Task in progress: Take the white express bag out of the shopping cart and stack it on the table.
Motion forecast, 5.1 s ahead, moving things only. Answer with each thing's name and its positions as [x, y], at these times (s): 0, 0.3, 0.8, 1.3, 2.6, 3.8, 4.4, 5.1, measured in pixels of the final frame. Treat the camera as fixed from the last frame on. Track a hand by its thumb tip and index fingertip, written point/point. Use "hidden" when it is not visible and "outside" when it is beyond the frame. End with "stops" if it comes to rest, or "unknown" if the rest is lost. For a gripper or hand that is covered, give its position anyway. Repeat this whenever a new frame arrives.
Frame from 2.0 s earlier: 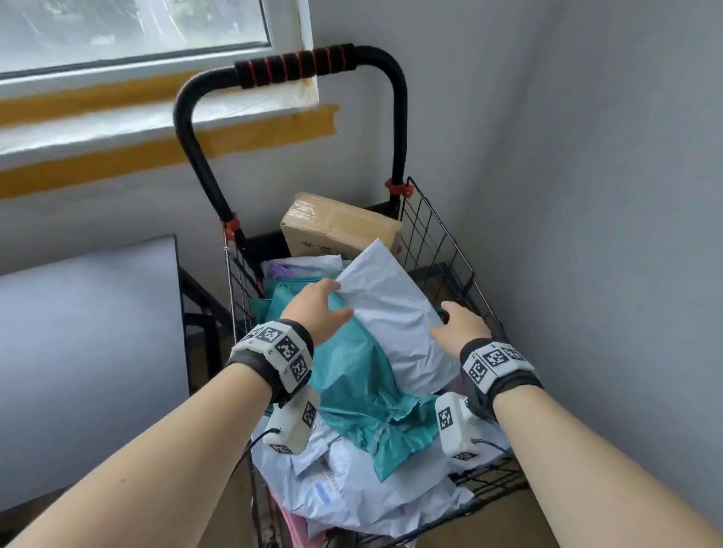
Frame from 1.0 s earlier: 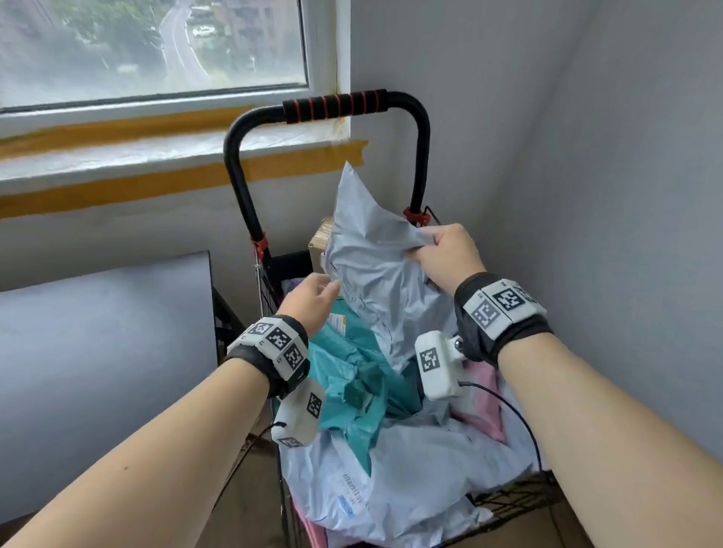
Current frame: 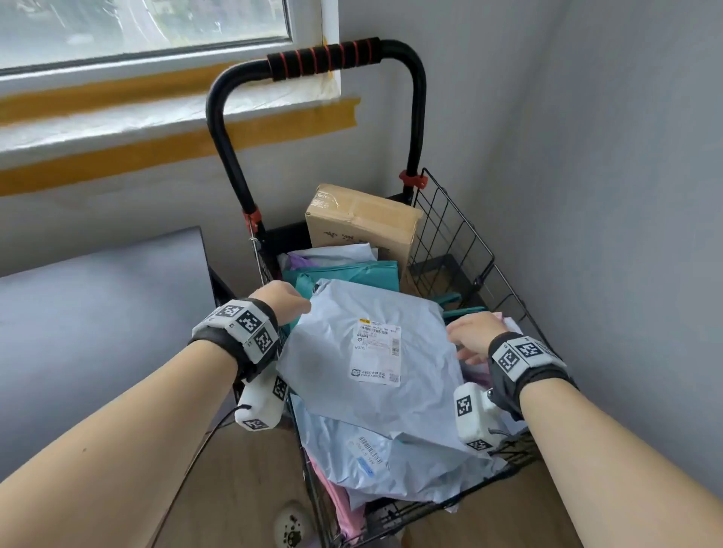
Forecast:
white express bag with yellow-marked label: [373, 356] [378, 357] [392, 340] [317, 301] outside outside outside outside
left hand: [308, 307]/[303, 313] [308, 292]/[302, 299] [332, 305]/[322, 308] [236, 290]/[239, 281] outside outside outside outside
right hand: [455, 339]/[444, 338] [439, 337]/[449, 340] [432, 333]/[442, 329] [369, 272]/[376, 263] outside outside outside outside

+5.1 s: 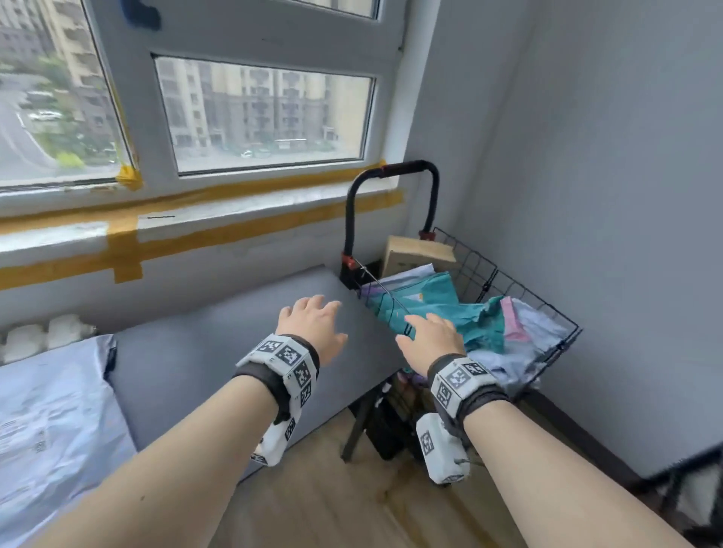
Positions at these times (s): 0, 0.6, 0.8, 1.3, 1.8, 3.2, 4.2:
white express bag with blue-marked label: [503, 359] [503, 359] [503, 359] [503, 359] [514, 345] [484, 276] [383, 344]
left hand: [347, 329]/[340, 295] [516, 346]/[504, 327] [515, 343]/[505, 333] [522, 320]/[518, 317] [524, 345]/[513, 343] [485, 255]/[472, 255] [365, 435]/[355, 419]
right hand: [401, 332]/[406, 315] [572, 356]/[559, 350] [565, 349]/[554, 347] [553, 331]/[544, 335] [547, 332]/[538, 336] [509, 271]/[506, 268] [417, 319]/[402, 276]

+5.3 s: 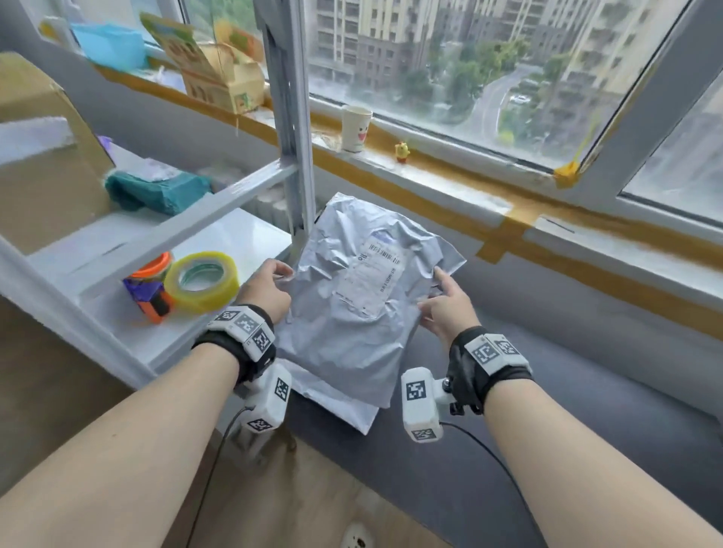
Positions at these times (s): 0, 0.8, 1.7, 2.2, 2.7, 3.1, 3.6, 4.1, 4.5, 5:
white express bag with blue-marked label: [359, 294] [345, 324] [353, 328] stops
left hand: [274, 300]/[290, 275] [340, 324]/[352, 277] [414, 294]/[429, 277] [667, 495]/[698, 479] outside outside outside outside outside outside
right hand: [421, 313]/[432, 273] [355, 325]/[381, 285] [447, 333]/[454, 318] outside/[703, 543] outside outside outside outside outside unknown

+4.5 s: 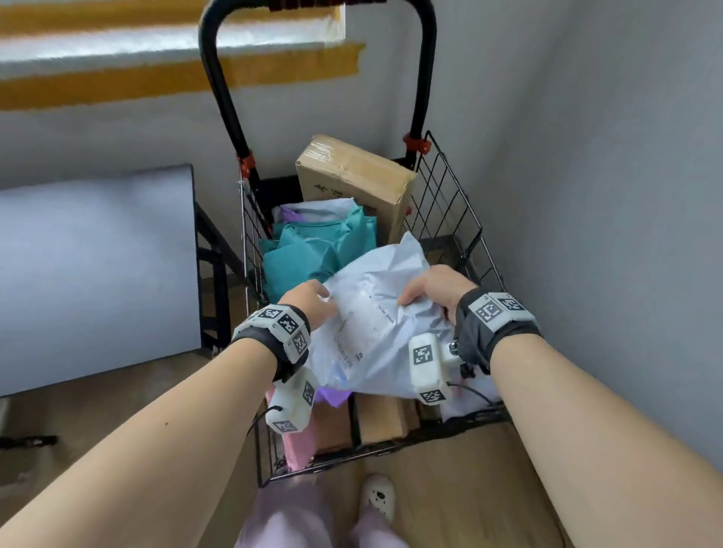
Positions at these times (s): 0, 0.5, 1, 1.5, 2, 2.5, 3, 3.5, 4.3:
white express bag with blue-marked label: [375, 319] [414, 163] [352, 127] [236, 228] outside outside outside outside outside
left hand: [332, 306]/[327, 295] [333, 196]/[321, 241] [304, 176]/[279, 154] [158, 246]/[132, 208] outside outside outside outside outside
right hand: [401, 307]/[405, 302] [475, 175]/[466, 174] [429, 214]/[434, 202] [315, 247]/[316, 225] [34, 321]/[9, 298] outside outside outside outside

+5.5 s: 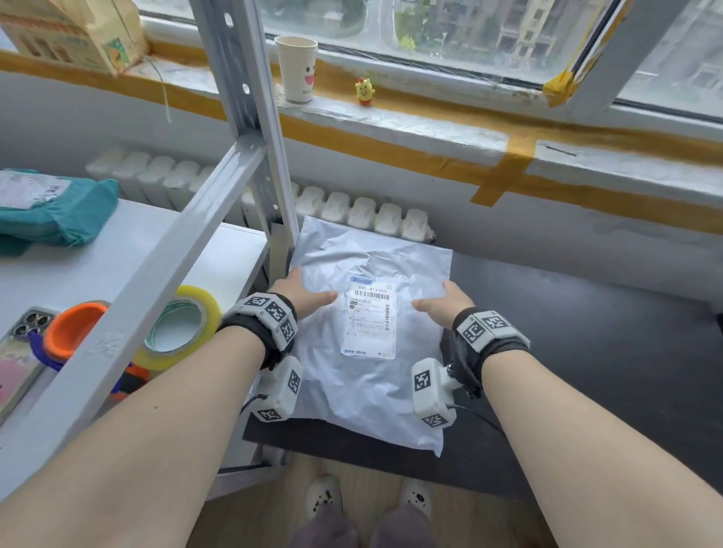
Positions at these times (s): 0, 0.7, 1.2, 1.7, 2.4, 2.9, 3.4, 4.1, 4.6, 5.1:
white express bag with blue-marked label: [364, 333] [304, 295] stops
left hand: [337, 294]/[299, 265] [697, 372]/[668, 308] outside outside outside outside outside outside outside outside
right hand: [414, 300]/[447, 282] outside outside outside outside outside outside outside outside outside

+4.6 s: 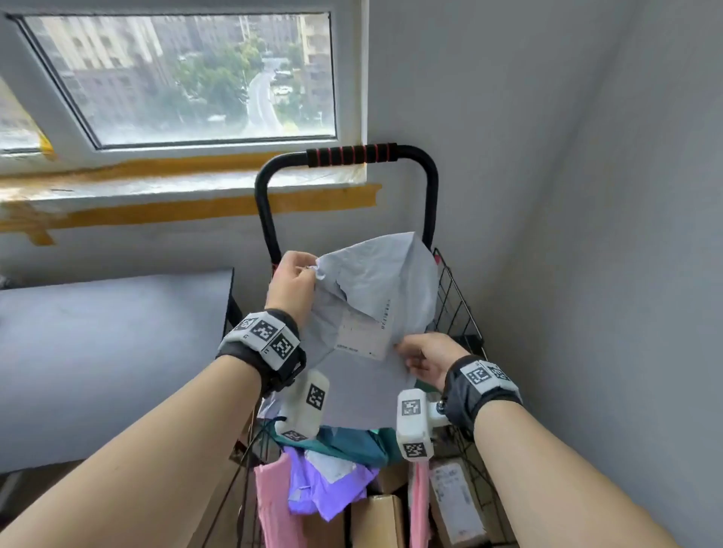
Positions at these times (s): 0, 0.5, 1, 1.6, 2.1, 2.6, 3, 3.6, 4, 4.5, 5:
white express bag with blue-marked label: [359, 328] [291, 335] [59, 351] outside outside outside outside outside outside outside outside
left hand: [312, 273]/[322, 263] [211, 280]/[214, 313] outside outside outside outside outside outside outside outside outside
right hand: [397, 351]/[400, 345] [354, 355]/[356, 342] [179, 369]/[182, 344] outside outside outside outside outside outside outside outside

